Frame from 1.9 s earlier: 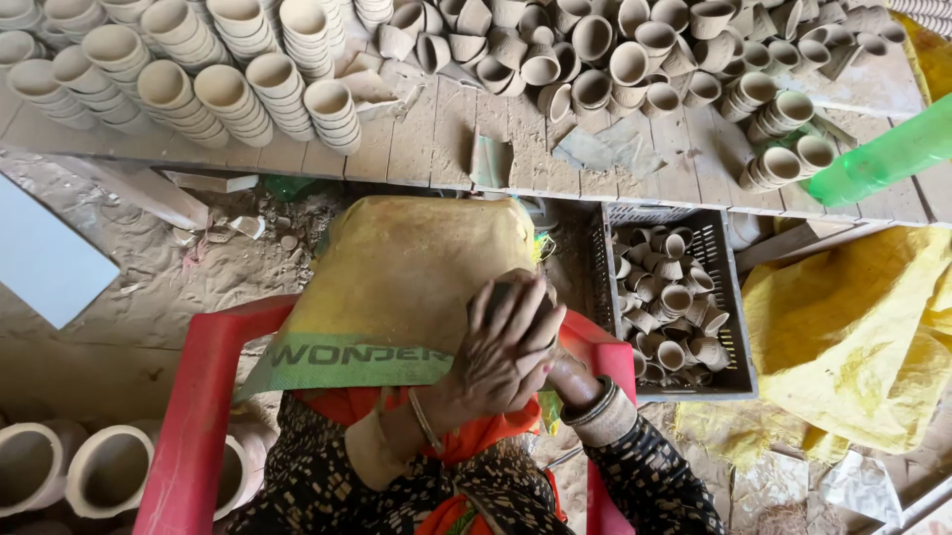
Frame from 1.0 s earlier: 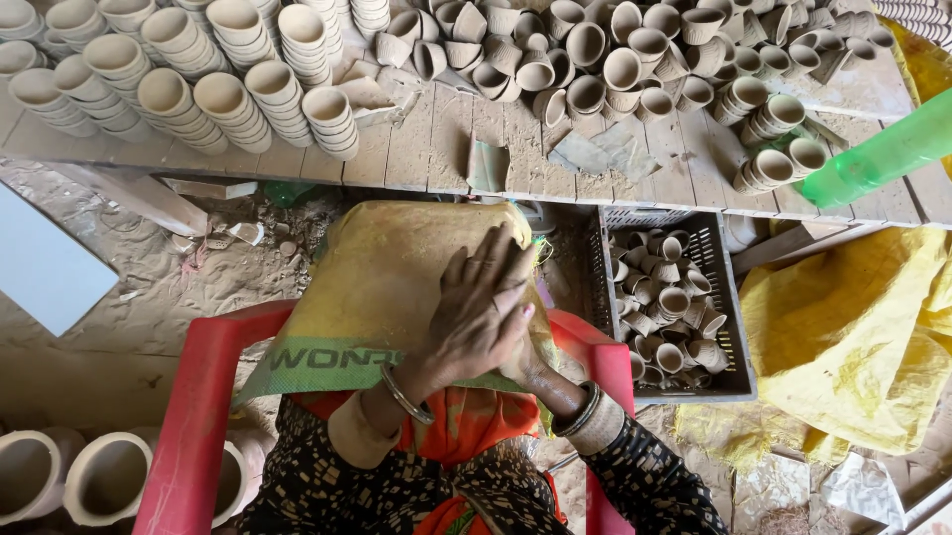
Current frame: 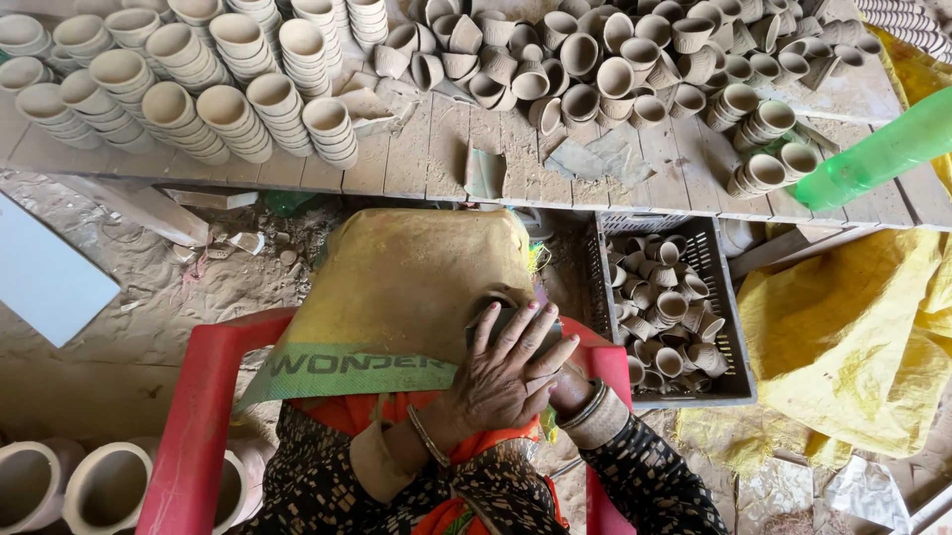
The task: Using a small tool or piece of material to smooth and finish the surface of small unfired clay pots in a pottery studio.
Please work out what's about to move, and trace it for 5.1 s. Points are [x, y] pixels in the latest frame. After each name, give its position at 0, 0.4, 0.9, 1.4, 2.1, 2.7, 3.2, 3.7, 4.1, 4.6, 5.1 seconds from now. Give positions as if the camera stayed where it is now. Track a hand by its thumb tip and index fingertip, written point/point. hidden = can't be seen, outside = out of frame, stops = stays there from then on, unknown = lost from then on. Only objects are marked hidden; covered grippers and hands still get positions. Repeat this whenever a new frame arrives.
small unfired clay cup: [489, 314] [503, 321] [512, 293] [498, 306] [518, 283] [544, 288] [537, 286] [524, 296] [524, 301] [523, 307] [523, 313]
dusty piece of sandpaper: [513, 327] [513, 323] [513, 318] [514, 313] [494, 312] [485, 286] [511, 299] [543, 308] [488, 274] [474, 270] [470, 258]
left hand: [554, 379]/[571, 333] [506, 301]/[505, 248] [549, 365]/[565, 319] [574, 359]/[588, 312] [555, 355]/[574, 314] [533, 308]/[542, 260] [561, 335]/[581, 295] [584, 359]/[608, 318] [548, 306]/[552, 256] [526, 300]/[531, 251] [517, 294]/[519, 244]
right hand: [537, 323]/[522, 300] [509, 296]/[499, 294] [570, 294]/[542, 263] [582, 335]/[594, 304] [519, 283]/[508, 242] [575, 283]/[560, 259] [573, 310]/[575, 286] [536, 297]/[502, 290] [545, 275]/[511, 269] [507, 296]/[493, 279] [536, 281]/[513, 279]

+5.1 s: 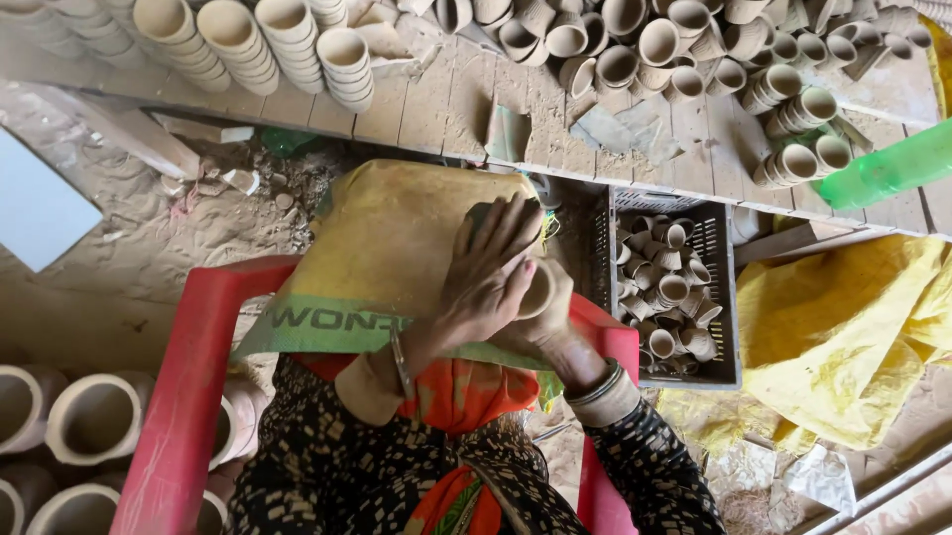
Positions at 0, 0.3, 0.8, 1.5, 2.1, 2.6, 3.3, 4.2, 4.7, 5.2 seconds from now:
small unfired clay cup: [533, 290] [571, 260] [567, 276] [559, 280] [548, 270] [539, 262] [527, 285] [531, 295] [525, 284] [524, 294]
dusty piece of sandpaper: [495, 229] [532, 268] [485, 247] [536, 291] [564, 283] [487, 250] [508, 291] [504, 300] [517, 292] [488, 284]
left hand: [540, 272]/[549, 219] [563, 318]/[581, 275] [476, 265]/[494, 215] [583, 342]/[598, 288] [603, 334]/[629, 288] [499, 249]/[504, 219] [531, 314]/[539, 282] [534, 334]/[548, 315] [536, 285]/[538, 273] [519, 343]/[530, 305]
right hand: [550, 259]/[527, 254] [582, 250]/[548, 240] [591, 248]/[544, 255] [540, 270]/[524, 260] [592, 324]/[611, 285] [576, 244]/[542, 244] [540, 276]/[524, 260] [545, 269]/[521, 269] [539, 263]/[518, 257] [542, 260]/[513, 274]

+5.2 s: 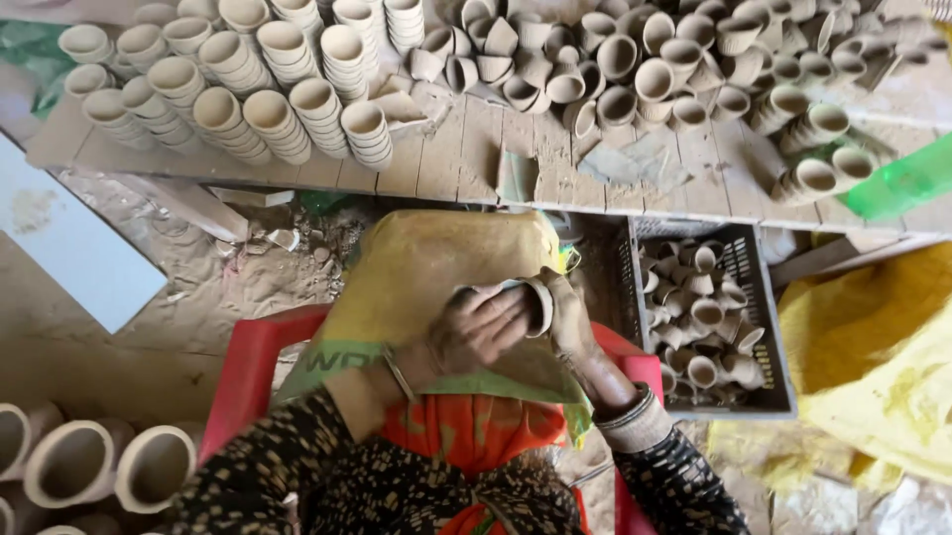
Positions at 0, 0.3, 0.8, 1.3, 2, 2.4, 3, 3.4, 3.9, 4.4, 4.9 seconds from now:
small unfired clay cup: [534, 308] [543, 297] [537, 302] [556, 279] [597, 233] [591, 233] [517, 273] [553, 275] [543, 266] [562, 283] [548, 286]
dusty piece of sandpaper: [494, 297] [521, 312] [514, 309] [533, 297] [405, 244] [396, 251] [435, 272] [432, 275] [453, 285] [473, 275] [496, 285]
left hand: [528, 354]/[536, 316] [542, 335]/[552, 334] [538, 312]/[548, 294] [531, 301]/[537, 283] [416, 249]/[433, 232] [382, 247]/[405, 227] [412, 262]/[434, 242] [399, 260]/[426, 244] [429, 270]/[439, 257] [509, 312]/[519, 288] [529, 321]/[541, 287]
right hand: [549, 273]/[522, 288] [564, 280]/[532, 273] [535, 282]/[520, 274] [578, 254]/[548, 257] [589, 243]/[594, 235] [596, 236]/[588, 225] [529, 271]/[522, 251] [570, 236]/[526, 245] [580, 242]/[533, 244] [586, 244]/[551, 254] [567, 263]/[542, 262]

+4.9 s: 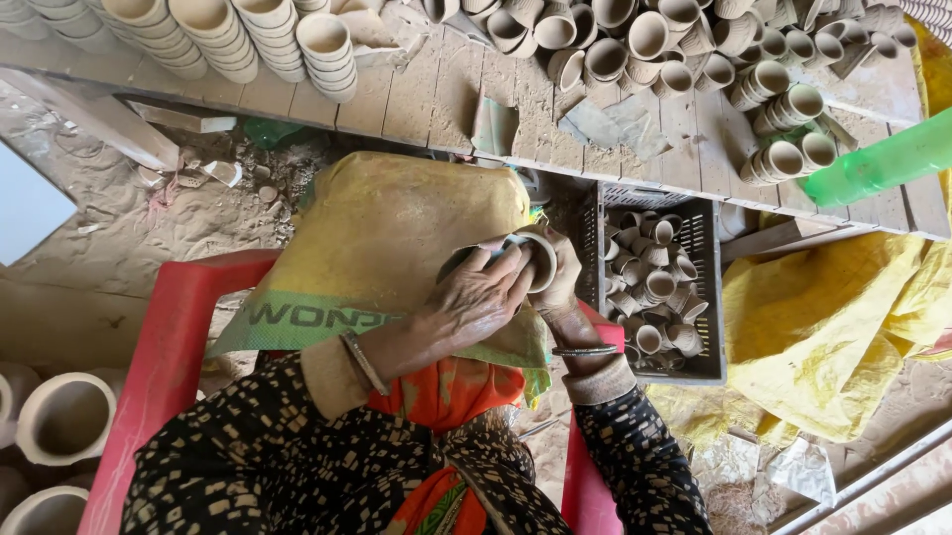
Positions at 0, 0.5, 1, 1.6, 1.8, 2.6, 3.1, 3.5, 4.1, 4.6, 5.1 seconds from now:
small unfired clay cup: [534, 260] [537, 267] [552, 262] [561, 270] [552, 273] [541, 264] [532, 262] [576, 260] [542, 226] [576, 257] [556, 240]
dusty piece of sandpaper: [485, 259] [490, 257] [435, 235] [465, 271] [491, 272] [520, 276] [510, 269] [459, 257] [439, 272] [439, 269] [443, 251]
left hand: [517, 298]/[532, 263] [516, 289]/[528, 270] [438, 251]/[450, 224] [468, 287]/[483, 259] [519, 314]/[537, 287] [537, 306]/[550, 280] [529, 299]/[538, 281] [445, 253]/[457, 232] [420, 257]/[435, 239] [419, 254]/[432, 238] [425, 236]/[443, 222]
right hand: [555, 238]/[529, 235] [553, 241]/[533, 241] [576, 231]/[532, 235] [587, 237]/[544, 241] [580, 244]/[536, 243] [555, 245]/[534, 243] [557, 241]/[527, 240] [599, 233]/[562, 239] [578, 218]/[540, 207] [596, 225]/[547, 232] [599, 238]/[560, 221]

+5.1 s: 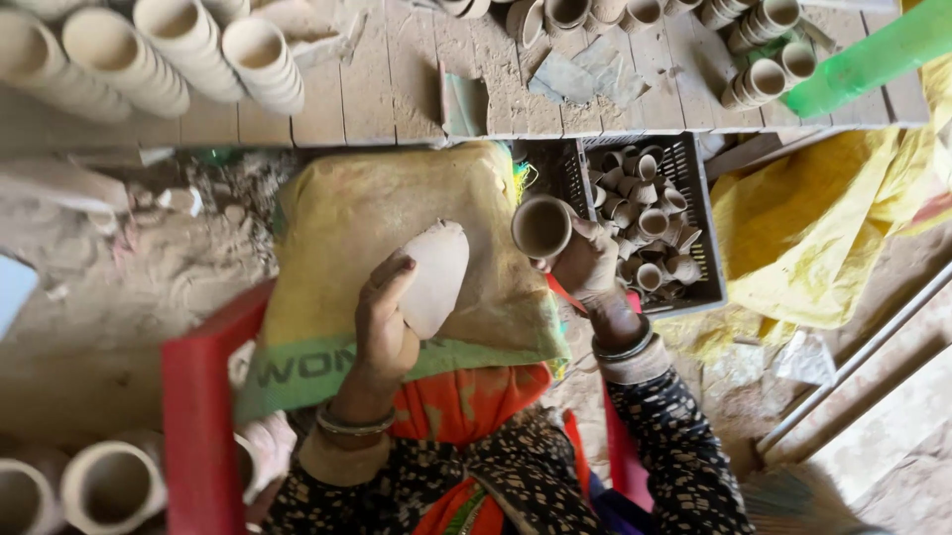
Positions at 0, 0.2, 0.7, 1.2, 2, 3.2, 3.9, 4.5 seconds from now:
small unfired clay cup: [541, 227] [560, 250] [525, 295] [456, 315] [434, 294] [420, 290] [415, 294] [498, 313]
dusty piece of sandpaper: [433, 278] [423, 266] [380, 266] [405, 323] [398, 319] [375, 308] [386, 335] [314, 250]
left hand: [410, 270]/[423, 248] [397, 263]/[414, 240] [379, 284]/[395, 242] [462, 357]/[472, 334] [437, 340]/[450, 317] [416, 326]/[421, 299] [406, 316]/[421, 300] [318, 270]/[323, 242]
right hand: [584, 215]/[539, 205] [588, 215]/[525, 241] [551, 251]/[491, 273] [470, 291]/[448, 286] [425, 293]/[419, 270] [404, 288]/[401, 261] [420, 262]/[411, 258] [502, 264]/[459, 302]

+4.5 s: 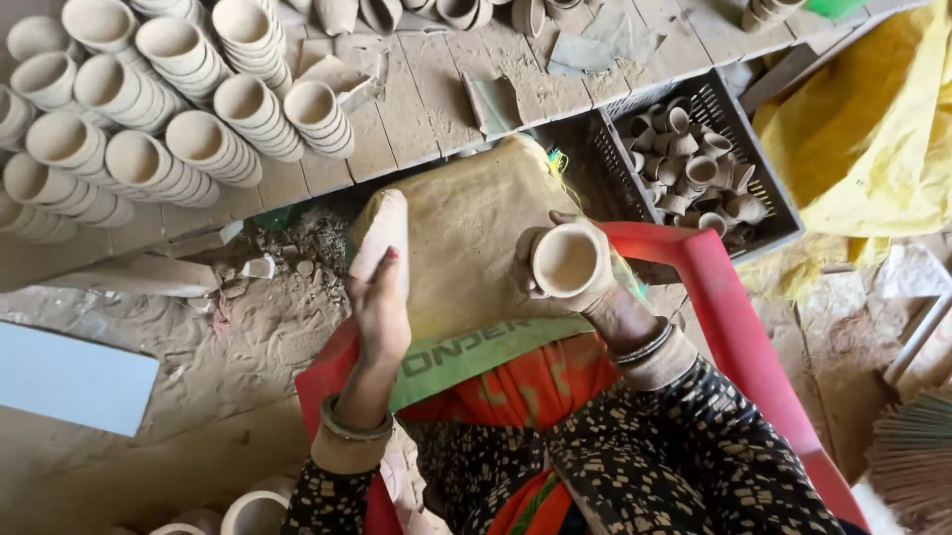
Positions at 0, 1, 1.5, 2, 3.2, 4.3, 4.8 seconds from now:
small unfired clay cup: [567, 260] [526, 290] [528, 315] [519, 218] [491, 287] [535, 286] [529, 293]
dusty piece of sandpaper: [385, 242] [473, 258] [443, 246] [395, 253] [446, 279] [435, 284] [481, 303]
left hand: [393, 259]/[391, 234] [503, 299]/[494, 244] [448, 271]/[450, 207] [360, 249]/[377, 212] [414, 287]/[452, 232] [434, 301]/[433, 258] [527, 343]/[535, 305]
right hand: [560, 213]/[527, 258] [546, 244]/[509, 251] [533, 282]/[498, 295] [498, 257]/[503, 220] [493, 317]/[530, 252] [523, 329]/[552, 245] [505, 315]/[527, 261]

